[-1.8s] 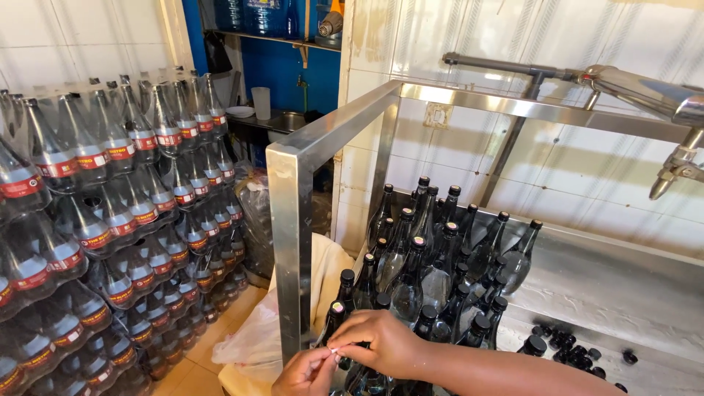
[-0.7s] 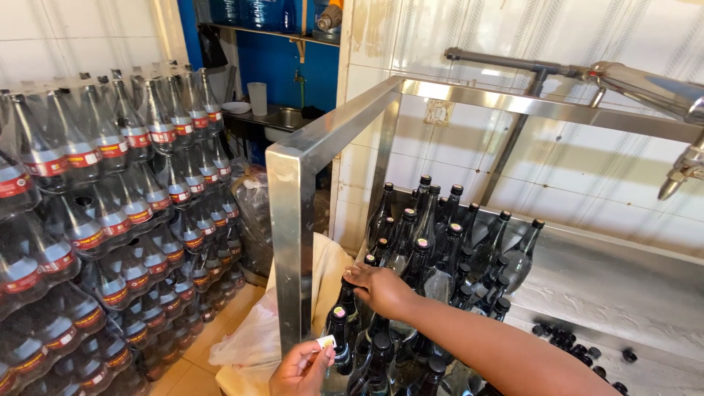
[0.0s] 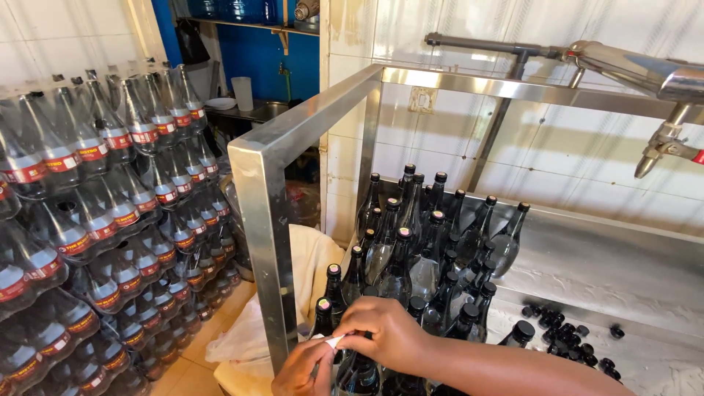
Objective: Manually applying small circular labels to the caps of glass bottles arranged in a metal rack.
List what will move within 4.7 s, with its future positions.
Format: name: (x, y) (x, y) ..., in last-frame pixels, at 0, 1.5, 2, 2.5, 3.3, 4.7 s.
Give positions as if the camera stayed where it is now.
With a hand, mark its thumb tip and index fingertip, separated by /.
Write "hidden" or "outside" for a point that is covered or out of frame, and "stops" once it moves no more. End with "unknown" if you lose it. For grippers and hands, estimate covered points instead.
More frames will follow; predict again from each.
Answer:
short white label backing strip: (332, 342) (325, 354) outside outside outside outside
left hand: (333, 348)/(336, 345) (326, 357)/(322, 341) outside/(349, 381) outside outside outside
right hand: (335, 344)/(331, 334) (373, 286)/(374, 292) (389, 290)/(368, 287) outside outside outside

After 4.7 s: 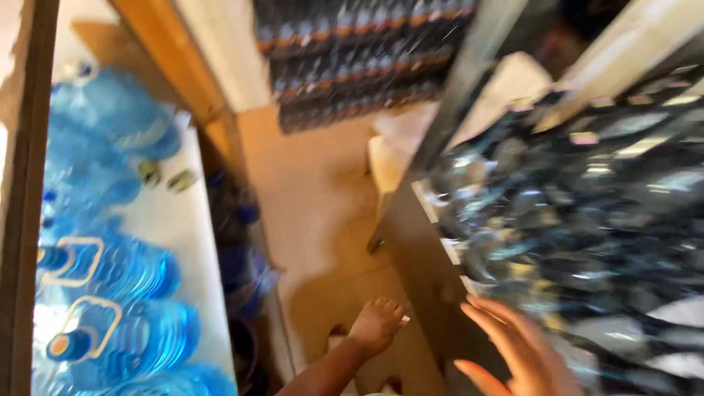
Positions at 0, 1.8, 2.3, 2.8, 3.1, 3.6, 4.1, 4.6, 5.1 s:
long strip of round colorful stickers: hidden outside outside (55, 207) (439, 290) (392, 334) (542, 384) (465, 244) (438, 179)
left hand: (404, 325)/(399, 315) outside outside (84, 205)/(85, 213) (482, 319)/(480, 296) (414, 306)/(457, 298) (543, 385)/(544, 362) (465, 264)/(476, 254) (447, 183)/(456, 199)

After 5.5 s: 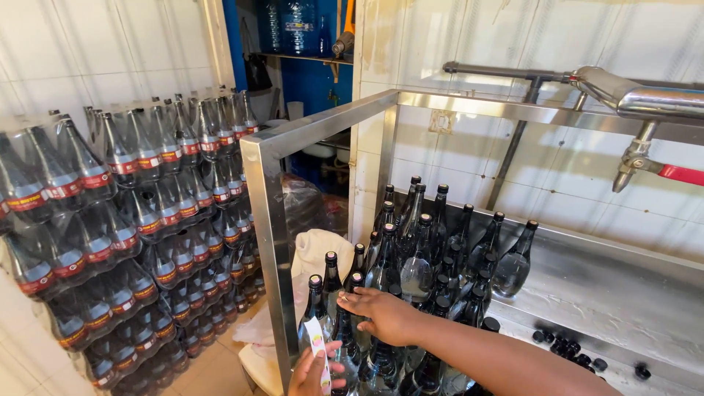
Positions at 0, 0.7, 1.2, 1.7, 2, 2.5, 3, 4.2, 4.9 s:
long strip of round colorful stickers: (319, 348) (346, 355) (333, 342) (337, 343) (353, 336) (375, 341) (359, 339) (403, 359) (377, 327)
left hand: (320, 345)/(338, 344) (355, 353)/(363, 365) (342, 338)/(354, 346) (348, 362)/(352, 334) (358, 339)/(359, 339) (386, 339)/(381, 338) (368, 335)/(363, 342) (391, 327)/(393, 328) (377, 346)/(376, 338)
right hand: (363, 326)/(338, 299) (348, 353)/(336, 343) (384, 327)/(372, 316) (393, 341)/(373, 326) (390, 331)/(372, 303) (390, 338)/(374, 335) (385, 291)/(378, 284) (403, 337)/(395, 317) (424, 344)/(412, 336)

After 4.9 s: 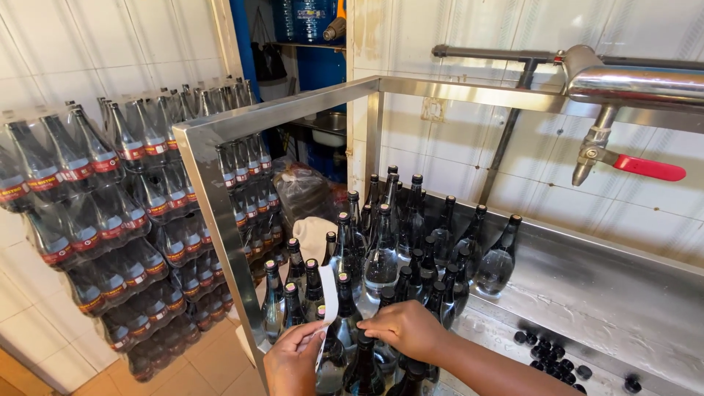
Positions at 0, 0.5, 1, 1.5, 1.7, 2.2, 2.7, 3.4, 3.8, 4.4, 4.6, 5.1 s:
long strip of round colorful stickers: (329, 314) (327, 316) (356, 334) (360, 345) (345, 324) (343, 328) (344, 329) (341, 330) (342, 330) (348, 333) (351, 338) (360, 352)
left hand: (321, 332)/(323, 324) (327, 328)/(323, 316) (361, 332)/(358, 328) (357, 329)/(362, 327) (345, 323)/(346, 323) (343, 322)/(341, 322) (344, 322)/(343, 323) (340, 323)/(338, 324) (341, 324)/(341, 323) (345, 320)/(343, 320) (346, 322)/(347, 323) (366, 345)/(369, 341)
right hand: (367, 334)/(357, 325) (375, 358)/(357, 335) (358, 346)/(351, 313) (373, 316)/(361, 318) (383, 289)/(374, 285) (392, 307)/(381, 288) (397, 283)/(389, 279) (389, 288)/(385, 278) (391, 291)/(385, 278) (383, 291)/(384, 293) (367, 297)/(372, 275) (371, 337)/(362, 330)

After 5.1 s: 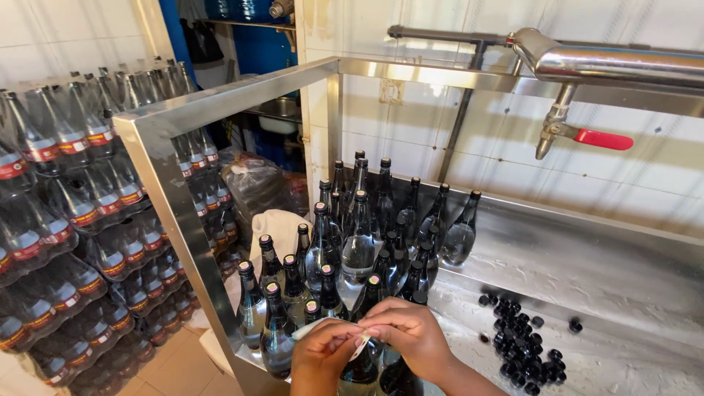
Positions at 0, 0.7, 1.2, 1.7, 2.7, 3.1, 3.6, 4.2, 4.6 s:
long strip of round colorful stickers: (357, 343) (351, 328) (329, 355) (353, 357) (405, 348) (393, 333) (370, 335) (396, 327) (413, 342)
left hand: (361, 335)/(363, 330) (350, 340)/(348, 328) (357, 364)/(341, 339) (379, 376)/(394, 341) (413, 366)/(399, 349) (397, 361)/(398, 342) (383, 349)/(371, 340) (396, 340)/(392, 336) (409, 343)/(408, 340)
right hand: (370, 327)/(359, 321) (414, 367)/(413, 343) (411, 379)/(411, 319) (410, 370)/(403, 327) (420, 357)/(404, 336) (423, 311)/(414, 312) (400, 312)/(397, 290) (423, 346)/(413, 319) (427, 335)/(410, 334)

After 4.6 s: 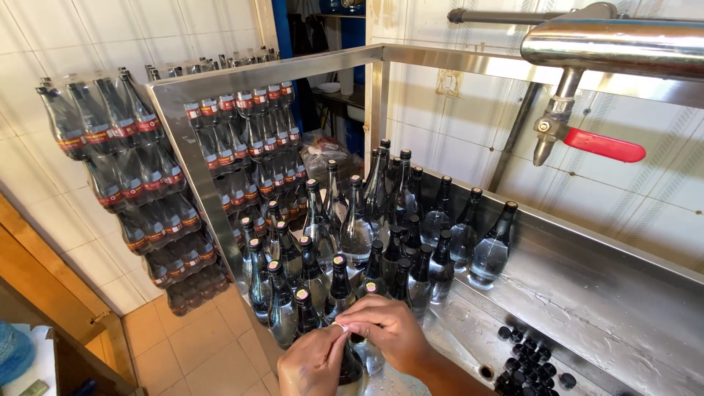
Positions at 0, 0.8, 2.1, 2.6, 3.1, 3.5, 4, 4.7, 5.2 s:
long strip of round colorful stickers: (342, 329) (302, 322) (316, 334) (331, 314) (325, 315) (324, 323) (333, 317) (325, 306) (320, 311)
left hand: (344, 330)/(346, 327) (309, 319)/(304, 315) (316, 324)/(319, 319) (328, 331)/(333, 317) (326, 332)/(325, 320) (326, 331)/(322, 314) (338, 326)/(340, 325) (338, 326)/(339, 320) (327, 323)/(325, 319)
right hand: (348, 325)/(337, 319) (392, 260)/(374, 243) (312, 346)/(309, 315) (351, 301)/(338, 303) (404, 274)/(403, 253) (405, 278)/(402, 261) (349, 336)/(348, 312) (394, 246)/(385, 245) (403, 236)/(393, 228)

